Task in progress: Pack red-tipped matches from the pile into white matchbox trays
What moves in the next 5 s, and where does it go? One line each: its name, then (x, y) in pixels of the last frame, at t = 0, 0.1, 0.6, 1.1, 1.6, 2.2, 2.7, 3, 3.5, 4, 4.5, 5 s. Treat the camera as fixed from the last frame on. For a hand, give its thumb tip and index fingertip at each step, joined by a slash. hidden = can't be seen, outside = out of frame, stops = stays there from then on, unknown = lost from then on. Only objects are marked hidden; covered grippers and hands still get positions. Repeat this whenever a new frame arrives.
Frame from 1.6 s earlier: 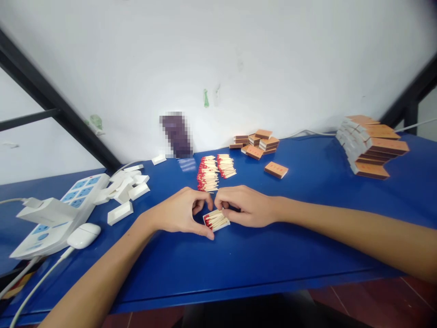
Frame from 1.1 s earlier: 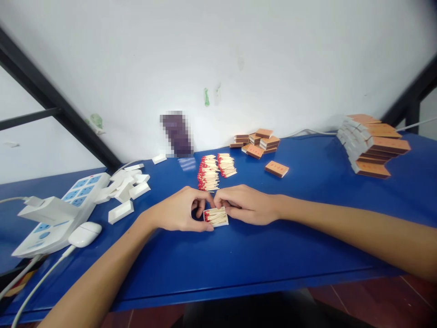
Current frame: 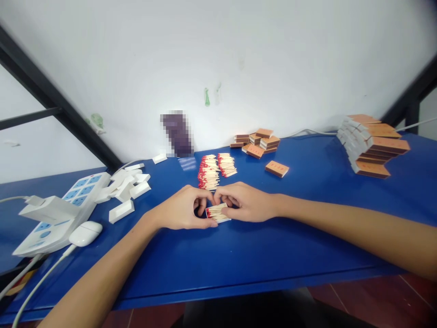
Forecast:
white matchbox tray filled with matches: (218, 213) (218, 213) (218, 214) (219, 214) (219, 211) (217, 207) (219, 206) (217, 207) (218, 209) (226, 207) hidden hidden
orange matchbox sleeve: (277, 169) (277, 169) (277, 169) (277, 169) (277, 169) (277, 169) (271, 172) (238, 205) (236, 209) (228, 206) (235, 205) (395, 162)
left hand: (219, 227)/(213, 213) (219, 227)/(213, 213) (218, 227)/(213, 214) (218, 228)/(213, 214) (217, 221)/(205, 213) (214, 215)/(204, 209) (215, 217)/(208, 205) (216, 217)/(210, 206) (218, 217)/(217, 205) (227, 225)/(227, 199) (226, 225)/(228, 198) (207, 190)/(209, 189)
right hand: (225, 213)/(223, 210) (225, 214)/(223, 210) (224, 209)/(222, 210) (224, 214)/(222, 215) (222, 210)/(217, 209) (224, 204)/(215, 202) (271, 179)/(272, 177) (246, 213)/(239, 207) (246, 220)/(241, 209) (235, 219)/(233, 207) (244, 215)/(235, 206) (390, 172)/(385, 162)

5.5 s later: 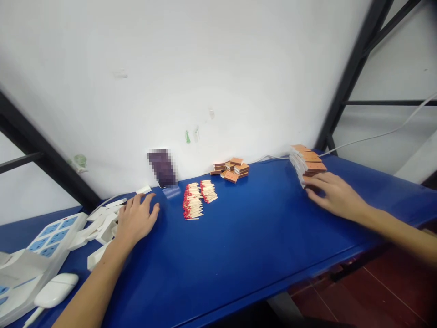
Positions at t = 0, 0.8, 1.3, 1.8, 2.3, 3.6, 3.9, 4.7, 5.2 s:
orange matchbox sleeve: (230, 176) (230, 181) (235, 189) stops
white matchbox tray: hidden hidden hidden (147, 233) (215, 244) (228, 243) stops
left hand: (156, 203)/(154, 195) (159, 208)/(157, 201) (156, 208)/(153, 212) (172, 207)/(175, 214) (239, 227)/(240, 237) (206, 218)/(208, 223) (212, 228)/(213, 224) (216, 224)/(219, 225) (211, 224)/(221, 225)
right hand: (307, 190)/(302, 185) (235, 186)/(227, 179) (229, 204)/(218, 200) (216, 200)/(209, 199) (214, 202)/(212, 202) (217, 210)/(208, 204) (218, 211)/(211, 211) (219, 209)/(210, 206) (216, 213)/(208, 207)

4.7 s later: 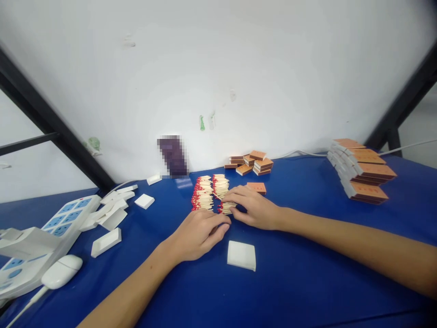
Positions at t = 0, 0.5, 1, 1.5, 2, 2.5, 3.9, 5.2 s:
left hand: (227, 228)/(231, 228) (222, 227)/(233, 229) (217, 219)/(222, 222) (216, 218)/(221, 221) (217, 219)/(220, 223) (217, 222)/(228, 214) (215, 223)/(229, 220) (215, 222)/(228, 218)

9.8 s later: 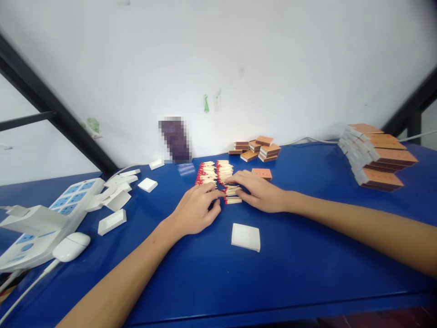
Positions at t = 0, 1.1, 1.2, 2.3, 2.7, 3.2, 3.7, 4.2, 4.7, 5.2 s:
left hand: (218, 201)/(226, 198) (218, 203)/(229, 199) (218, 204)/(229, 200) (219, 203)/(230, 196) (219, 203)/(230, 196) (219, 203)/(230, 197) (221, 204)/(229, 198) (229, 206)/(227, 201) stops
right hand: (238, 191)/(223, 184) (237, 190)/(223, 185) (237, 190)/(223, 185) (238, 190)/(224, 186) (239, 192)/(224, 186) (238, 194)/(224, 186) (237, 196)/(231, 194) (235, 205)/(236, 202) (234, 204)/(242, 207) (236, 202)/(244, 206)

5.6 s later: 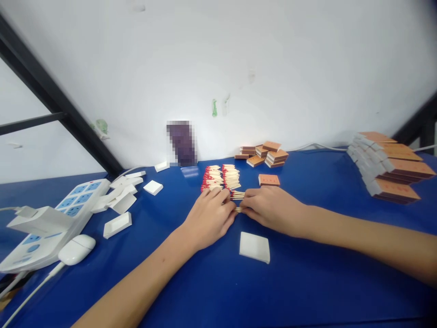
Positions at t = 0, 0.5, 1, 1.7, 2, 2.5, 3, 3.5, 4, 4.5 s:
small bunch of red-tipped matches: (238, 209) (239, 210) (238, 209) (238, 210) (239, 211) (240, 210) (239, 210) (252, 227) (252, 244) (250, 243)
left hand: (237, 212)/(233, 212) (237, 213)/(233, 211) (236, 213)/(232, 213) (235, 212)/(231, 212) (236, 212)/(231, 213) (238, 213)/(232, 214) (238, 212)/(232, 215) (245, 233)/(239, 238) (244, 248)/(245, 239) (243, 226)/(242, 228)
right hand: (245, 209)/(249, 214) (248, 208)/(251, 215) (249, 211)/(250, 217) (246, 212)/(246, 214) (246, 208)/(251, 217) (245, 212)/(249, 216) (246, 213)/(251, 216) (265, 235)/(279, 237) (264, 249)/(293, 250) (262, 241)/(285, 249)

